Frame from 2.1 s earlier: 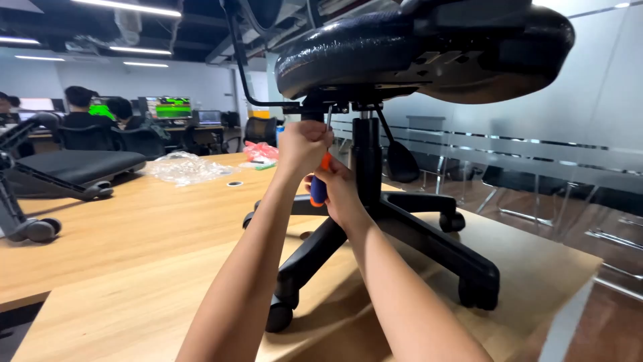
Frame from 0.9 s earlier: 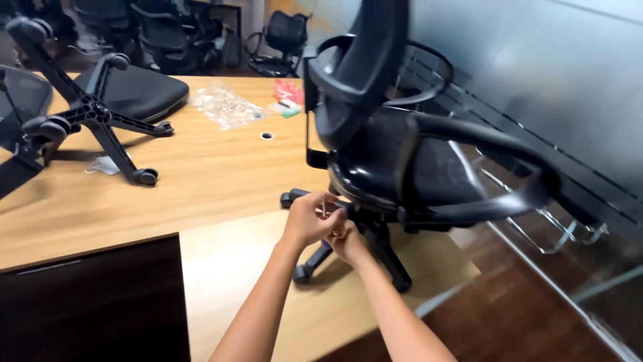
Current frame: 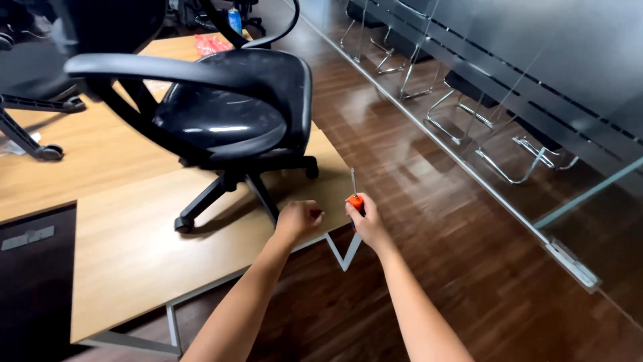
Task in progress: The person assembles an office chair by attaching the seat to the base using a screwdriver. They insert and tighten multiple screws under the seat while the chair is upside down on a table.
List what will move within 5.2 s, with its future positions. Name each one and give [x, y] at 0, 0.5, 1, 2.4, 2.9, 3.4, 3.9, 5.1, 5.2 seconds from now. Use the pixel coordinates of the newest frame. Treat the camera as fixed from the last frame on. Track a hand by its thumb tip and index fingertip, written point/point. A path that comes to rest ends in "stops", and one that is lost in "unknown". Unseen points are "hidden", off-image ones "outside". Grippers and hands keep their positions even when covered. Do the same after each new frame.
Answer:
orange and blue screwdriver: [355, 201] [364, 140] [343, 100] [321, 105] [322, 107] [333, 130] [345, 155] [179, 169] [183, 168]
left hand: [322, 216]/[321, 213] [341, 136]/[337, 140] [314, 108]/[309, 111] [298, 112]/[296, 104] [314, 111]/[308, 106] [320, 135]/[317, 135] [332, 158]/[329, 151] [147, 189]/[146, 183] [155, 185]/[153, 180]
right hand: [347, 203]/[348, 203] [357, 140]/[358, 141] [335, 100]/[339, 105] [315, 106]/[317, 109] [315, 107]/[312, 106] [323, 131]/[321, 132] [333, 156]/[331, 156] [164, 174]/[168, 173] [171, 173]/[176, 173]

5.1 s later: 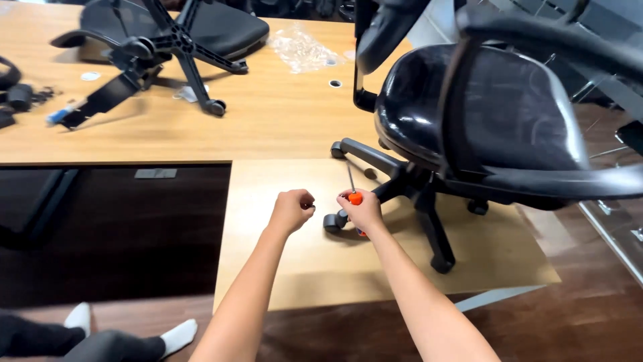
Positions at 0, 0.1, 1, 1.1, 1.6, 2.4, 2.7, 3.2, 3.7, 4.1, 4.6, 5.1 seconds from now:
orange and blue screwdriver: [355, 197] [352, 193] [329, 190] [329, 192] [326, 190] [326, 193] [326, 194] [350, 172] [393, 172] [397, 174] [411, 173] [409, 181]
black office chair with glossy seat: [472, 121] [472, 121] [472, 121] [472, 121] [472, 121] [472, 121] [472, 121] [472, 121] [472, 121] [480, 105] [479, 110] [468, 109]
left hand: [313, 208]/[312, 201] [314, 202]/[313, 196] [315, 199]/[314, 189] [315, 200]/[313, 190] [307, 199]/[309, 193] [313, 203]/[311, 193] [313, 204]/[311, 192] [315, 192]/[313, 183] [356, 155]/[355, 138] [399, 121]/[397, 103] [431, 143]/[431, 125] [401, 137]/[402, 128]
right hand: [337, 198]/[340, 198] [338, 195]/[340, 196] [326, 207]/[330, 202] [326, 209]/[330, 203] [326, 205]/[329, 200] [327, 206]/[333, 203] [327, 210]/[334, 204] [336, 177]/[344, 176] [384, 165]/[387, 166] [388, 168]/[391, 168] [403, 165]/[419, 157] [405, 172]/[421, 164]

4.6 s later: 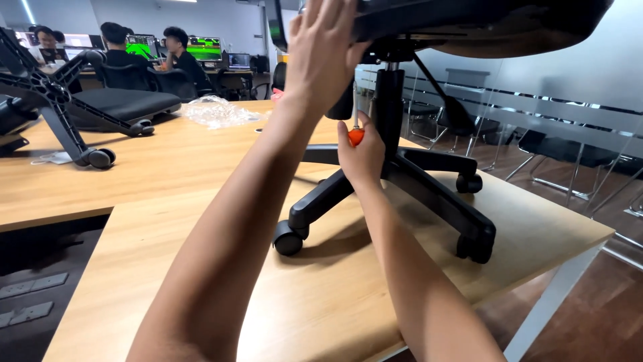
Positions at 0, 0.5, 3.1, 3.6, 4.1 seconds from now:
orange and blue screwdriver: [356, 135] [357, 135] [438, 85] [446, 86] [423, 90]
black office chair with glossy seat: [407, 30] [393, 28] hidden hidden hidden
left hand: [365, 42]/outside [316, 31]/[316, 34] unknown
right hand: [340, 122]/[358, 112] [346, 119]/[363, 103] [435, 78]/[438, 64] [445, 76]/[450, 62] [439, 67]/[437, 56]

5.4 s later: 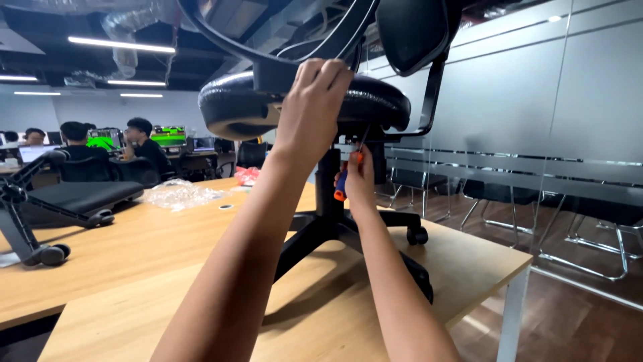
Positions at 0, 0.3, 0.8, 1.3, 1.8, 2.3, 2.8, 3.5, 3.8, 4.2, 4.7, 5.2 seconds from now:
orange and blue screwdriver: [355, 161] [366, 162] [368, 162] [365, 170] [362, 186] [351, 196] [354, 197] [360, 193] [363, 190] [364, 184] [363, 181] [360, 178]
black office chair with glossy seat: [337, 109] [334, 102] [321, 108] [316, 118] [300, 113] stops
left hand: [329, 98]/[350, 71] [323, 96]/[329, 68] [314, 100]/[309, 64] [314, 113]/[312, 80] [226, 224]/[224, 204] [210, 298]/[219, 285] [210, 309]/[208, 301] [229, 258]/[215, 263] [289, 197]/[281, 208] [344, 156]/[343, 157] [357, 137]/[357, 136] [352, 132]/[353, 133]
right hand: [353, 152]/[354, 144] [361, 160]/[366, 146] [364, 162]/[369, 144] [357, 171]/[365, 153] [355, 182]/[359, 174] [345, 194]/[345, 190] [348, 194]/[348, 188] [352, 189]/[355, 178] [355, 187]/[360, 176] [362, 188]/[367, 171] [359, 185]/[366, 172] [356, 182]/[362, 169]

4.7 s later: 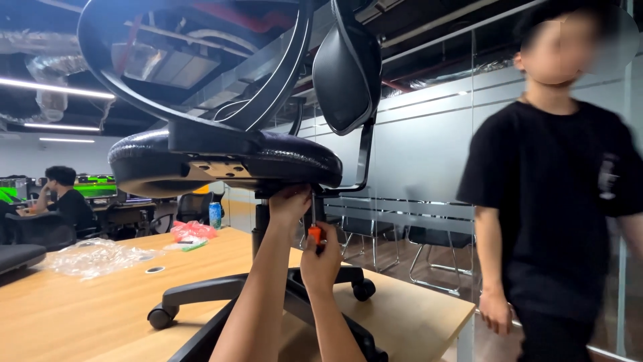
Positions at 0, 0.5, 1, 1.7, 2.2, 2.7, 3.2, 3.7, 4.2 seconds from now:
orange and blue screwdriver: [314, 233] [311, 230] [311, 229] [307, 231] [306, 229] [304, 228] stops
right hand: [310, 237]/[317, 223] [307, 234]/[313, 220] [306, 232]/[311, 219] [297, 234]/[312, 228] [296, 234]/[308, 233] [296, 233]/[306, 234] [300, 236]/[303, 238] [298, 235]/[295, 240] [301, 237]/[296, 240]

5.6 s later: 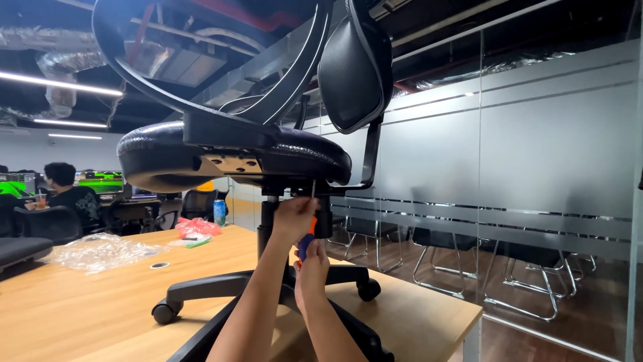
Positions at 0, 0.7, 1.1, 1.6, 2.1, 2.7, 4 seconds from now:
orange and blue screwdriver: [310, 225] [316, 223] [315, 224] [315, 223] [314, 223] [314, 222] [291, 231]
left hand: [316, 202]/[315, 203] [320, 200]/[318, 199] [317, 197]/[321, 198] [317, 195]/[321, 197] [318, 195]/[320, 196] [317, 197]/[318, 196] [162, 329]/[171, 315]
right hand: [314, 238]/[304, 238] [309, 235]/[318, 240] [314, 234]/[314, 241] [313, 233]/[316, 241] [315, 233]/[317, 242] [319, 233]/[312, 236] [280, 240]/[285, 234]

